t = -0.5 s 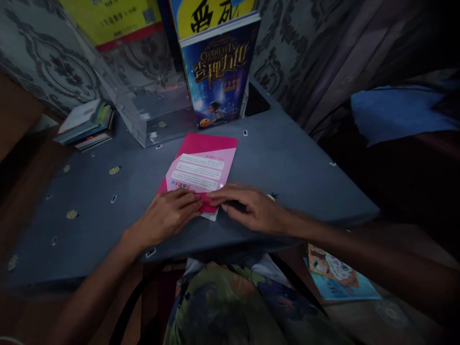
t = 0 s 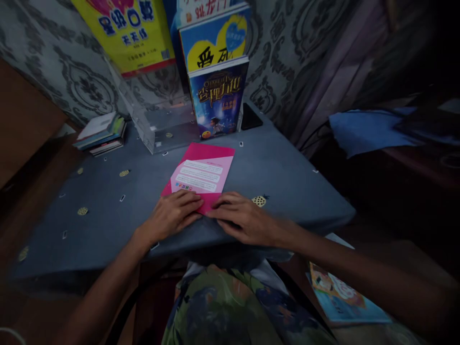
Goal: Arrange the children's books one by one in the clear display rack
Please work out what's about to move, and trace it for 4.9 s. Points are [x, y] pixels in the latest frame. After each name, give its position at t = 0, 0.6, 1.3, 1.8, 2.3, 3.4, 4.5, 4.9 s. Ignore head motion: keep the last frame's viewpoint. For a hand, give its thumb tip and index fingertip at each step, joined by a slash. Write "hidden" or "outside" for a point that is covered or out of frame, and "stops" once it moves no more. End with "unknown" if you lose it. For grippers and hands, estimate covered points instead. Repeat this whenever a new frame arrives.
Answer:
pink picture puzzle book: [200, 176] [200, 177] [201, 178] [198, 164] [199, 171] [205, 185] [195, 185] [195, 182]
left hand: [200, 213]/[206, 204] [184, 193]/[185, 182] [195, 169]/[184, 159] [186, 141]/[186, 145] [170, 178]/[180, 175] [180, 175]/[184, 167] [202, 171]/[220, 163] [195, 207]/[223, 203]
right hand: [218, 220]/[203, 218] [222, 183]/[215, 176] [218, 169]/[219, 154] [221, 154]/[227, 129] [229, 176]/[215, 175] [198, 162]/[190, 154] [222, 153]/[212, 149] [219, 155]/[212, 152]

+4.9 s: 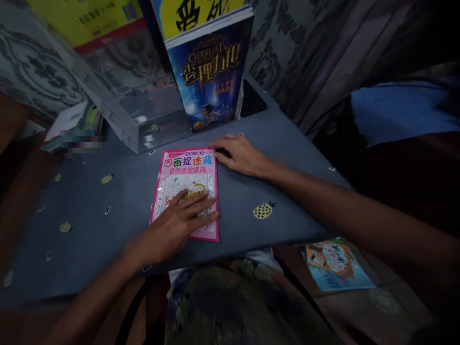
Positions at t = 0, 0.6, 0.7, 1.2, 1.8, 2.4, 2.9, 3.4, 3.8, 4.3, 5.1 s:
pink picture puzzle book: [187, 190] [186, 193] [186, 193] [186, 193] [171, 179] [168, 174] [169, 172] [169, 171] [165, 173] [171, 176] [187, 188]
left hand: [189, 221]/[221, 216] [188, 254]/[209, 236] [178, 256]/[198, 237] [147, 250]/[157, 231] [138, 196]/[136, 182] [206, 191]/[203, 177] [202, 182]/[203, 176] [200, 181]/[202, 177] [194, 181]/[196, 180] [149, 167]/[147, 167] [174, 202]/[174, 196]
right hand: [214, 154]/[206, 149] [211, 160]/[207, 156] [211, 161]/[206, 156] [210, 160]/[207, 155] [210, 164]/[208, 167] [207, 160]/[202, 166] [207, 162]/[203, 170] [205, 163]/[203, 172] [204, 184]/[193, 183] [211, 174]/[201, 176] [212, 163]/[202, 161]

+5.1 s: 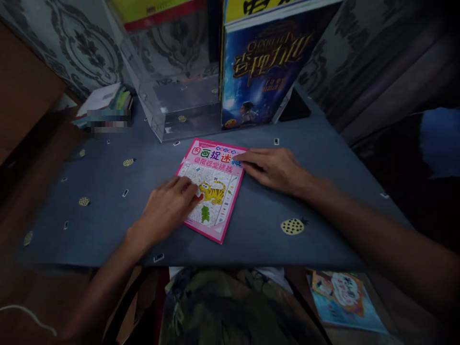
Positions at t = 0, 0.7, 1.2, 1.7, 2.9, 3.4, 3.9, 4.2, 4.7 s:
pink picture puzzle book: [211, 186] [212, 186] [211, 185] [209, 183] [205, 188] [208, 187] [198, 174] stops
left hand: [196, 198]/[195, 192] [213, 237]/[219, 226] [213, 235]/[219, 228] [208, 239]/[217, 226] [190, 158]/[194, 151] [188, 152]/[189, 152] [170, 139]/[173, 143] [163, 137]/[176, 143] [160, 140]/[182, 142]
right hand: [242, 164]/[231, 161] [224, 217]/[209, 221] [226, 216]/[212, 223] [235, 249]/[215, 245] [234, 187]/[232, 175] [227, 177]/[224, 159] [218, 137]/[210, 148] stops

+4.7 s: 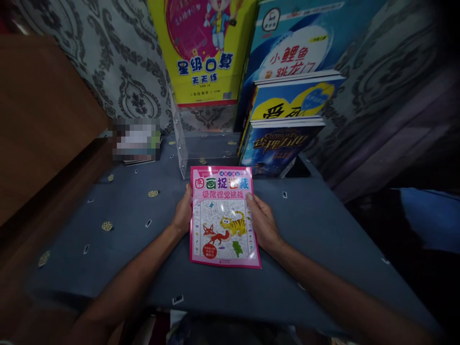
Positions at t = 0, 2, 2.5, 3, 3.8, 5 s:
pink picture puzzle book: [224, 216] [224, 215] [219, 196] [216, 196] [216, 198] [214, 192]
right hand: [245, 194]/[236, 197] [246, 202]/[236, 202] [249, 193]/[238, 186] [245, 191]/[239, 193] [257, 197]/[238, 190] [248, 190]/[236, 190]

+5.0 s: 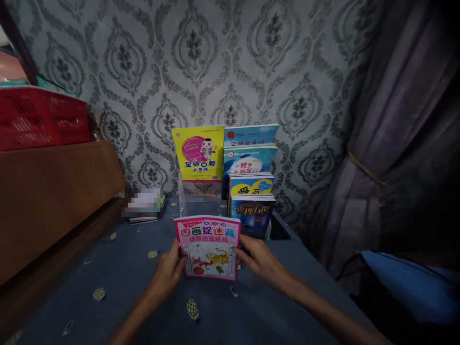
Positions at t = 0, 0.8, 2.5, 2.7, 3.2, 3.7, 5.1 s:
pink picture puzzle book: [209, 249] [209, 251] [203, 170] [203, 179] [202, 174] [196, 173] [200, 174]
left hand: [184, 256]/[184, 241] [182, 252]/[181, 243] [176, 173]/[177, 167] [176, 177]/[178, 170] [178, 177]/[180, 168] stops
right hand: [233, 247]/[225, 248] [233, 246]/[224, 244] [228, 169]/[222, 170] [226, 172]/[220, 172] [223, 170]/[216, 166] [218, 171]/[213, 164] [211, 189]/[204, 177]

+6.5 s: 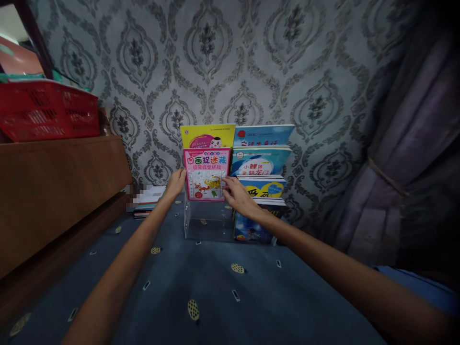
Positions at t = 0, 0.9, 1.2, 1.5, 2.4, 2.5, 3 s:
left hand: [185, 169]/[187, 177] [186, 175]/[188, 178] [187, 177]/[189, 177] [183, 189]/[184, 187] [160, 209]/[156, 199] [158, 209]/[156, 200] [149, 210]/[155, 205]
right hand: [224, 191]/[217, 178] [225, 195]/[218, 182] [226, 196]/[218, 184] [224, 206]/[214, 197] [223, 271]/[213, 268] stops

